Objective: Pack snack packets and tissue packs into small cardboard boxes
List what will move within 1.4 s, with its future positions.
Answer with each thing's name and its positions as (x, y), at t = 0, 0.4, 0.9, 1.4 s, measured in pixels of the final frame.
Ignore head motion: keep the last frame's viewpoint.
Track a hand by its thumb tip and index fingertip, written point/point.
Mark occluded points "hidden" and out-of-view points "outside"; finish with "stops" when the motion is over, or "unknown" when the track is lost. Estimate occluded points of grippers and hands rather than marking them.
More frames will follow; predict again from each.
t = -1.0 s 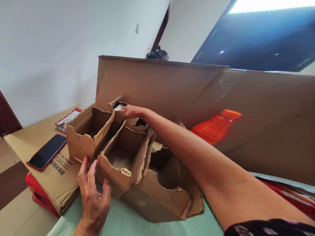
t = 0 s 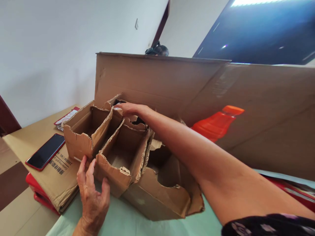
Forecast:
left hand: (101, 175)/(95, 159) (101, 175)/(95, 159) (101, 176)/(94, 160) (105, 171)/(89, 152)
right hand: (122, 117)/(113, 112) (119, 116)/(111, 113) (120, 107)/(115, 101) unknown

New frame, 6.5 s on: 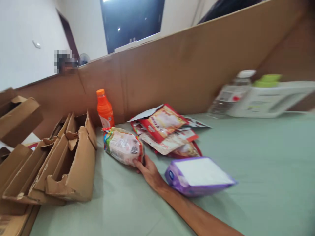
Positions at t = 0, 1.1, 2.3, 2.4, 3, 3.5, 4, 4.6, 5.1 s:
red and clear rice cracker packet: (123, 146) outside hidden hidden hidden hidden hidden hidden hidden
purple tissue pack: hidden hidden hidden hidden outside outside outside (202, 128) (202, 130)
right hand: (133, 159)/(133, 155) (285, 157)/(280, 137) unknown

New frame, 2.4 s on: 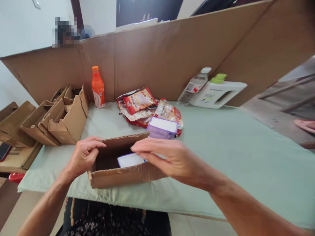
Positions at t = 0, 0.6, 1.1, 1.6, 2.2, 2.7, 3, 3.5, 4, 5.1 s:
purple tissue pack: (131, 161) (132, 174) (129, 164) (152, 109) (158, 103) (158, 105) stops
small cardboard box with taped flaps: (125, 163) (124, 177) (126, 162) (121, 161) (120, 159) (125, 156) (118, 146) (116, 144) (114, 144) (113, 140)
left hand: (95, 147)/(108, 149) (68, 166)/(75, 138) (104, 182)/(94, 144) (101, 180)/(87, 146) (100, 179)/(88, 153) (100, 176)/(97, 156) (96, 166)/(94, 153) (92, 163)/(93, 156) (91, 162)/(92, 154) (94, 157)/(93, 151)
right hand: (143, 151)/(132, 152) (141, 182)/(121, 160) (134, 171)/(120, 153) (161, 124)/(177, 79) (157, 112)/(153, 111) unknown

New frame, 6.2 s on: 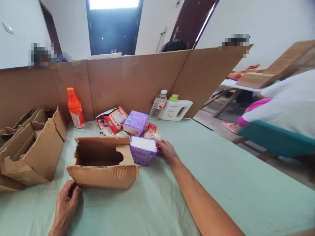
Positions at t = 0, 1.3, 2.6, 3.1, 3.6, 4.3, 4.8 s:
red and clear rice cracker packet: (153, 133) (182, 180) hidden (173, 115) (120, 145) (119, 149) (148, 161)
small cardboard box with taped flaps: (103, 164) (103, 164) (103, 164) (103, 164) (122, 179) (133, 181) (130, 179)
left hand: (78, 186)/(79, 182) (79, 186)/(80, 180) (66, 189)/(67, 179) (84, 184)/(87, 169) (84, 178)/(89, 174) (102, 181)/(108, 184) (95, 185)/(98, 185)
right hand: (153, 138)/(153, 141) (198, 215)/(193, 207) unknown

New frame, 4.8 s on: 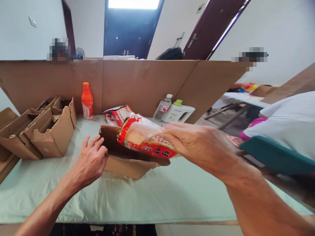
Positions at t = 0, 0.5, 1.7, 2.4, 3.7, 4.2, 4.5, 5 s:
red and clear rice cracker packet: (148, 138) (132, 138) (115, 149) (117, 149) (112, 148) hidden hidden hidden
left hand: (104, 154)/(106, 156) (101, 159)/(104, 159) (99, 162)/(105, 162) (100, 162)/(107, 160) (102, 156)/(105, 149) (102, 154)/(104, 140) (103, 154)/(109, 147) (102, 153)/(109, 147)
right hand: (165, 132)/(169, 143) (141, 130)/(143, 136) (129, 155)/(127, 157) (127, 152)/(122, 148) (158, 157)/(147, 152) (143, 155)/(135, 147) (145, 166)/(137, 151) (142, 174)/(134, 151)

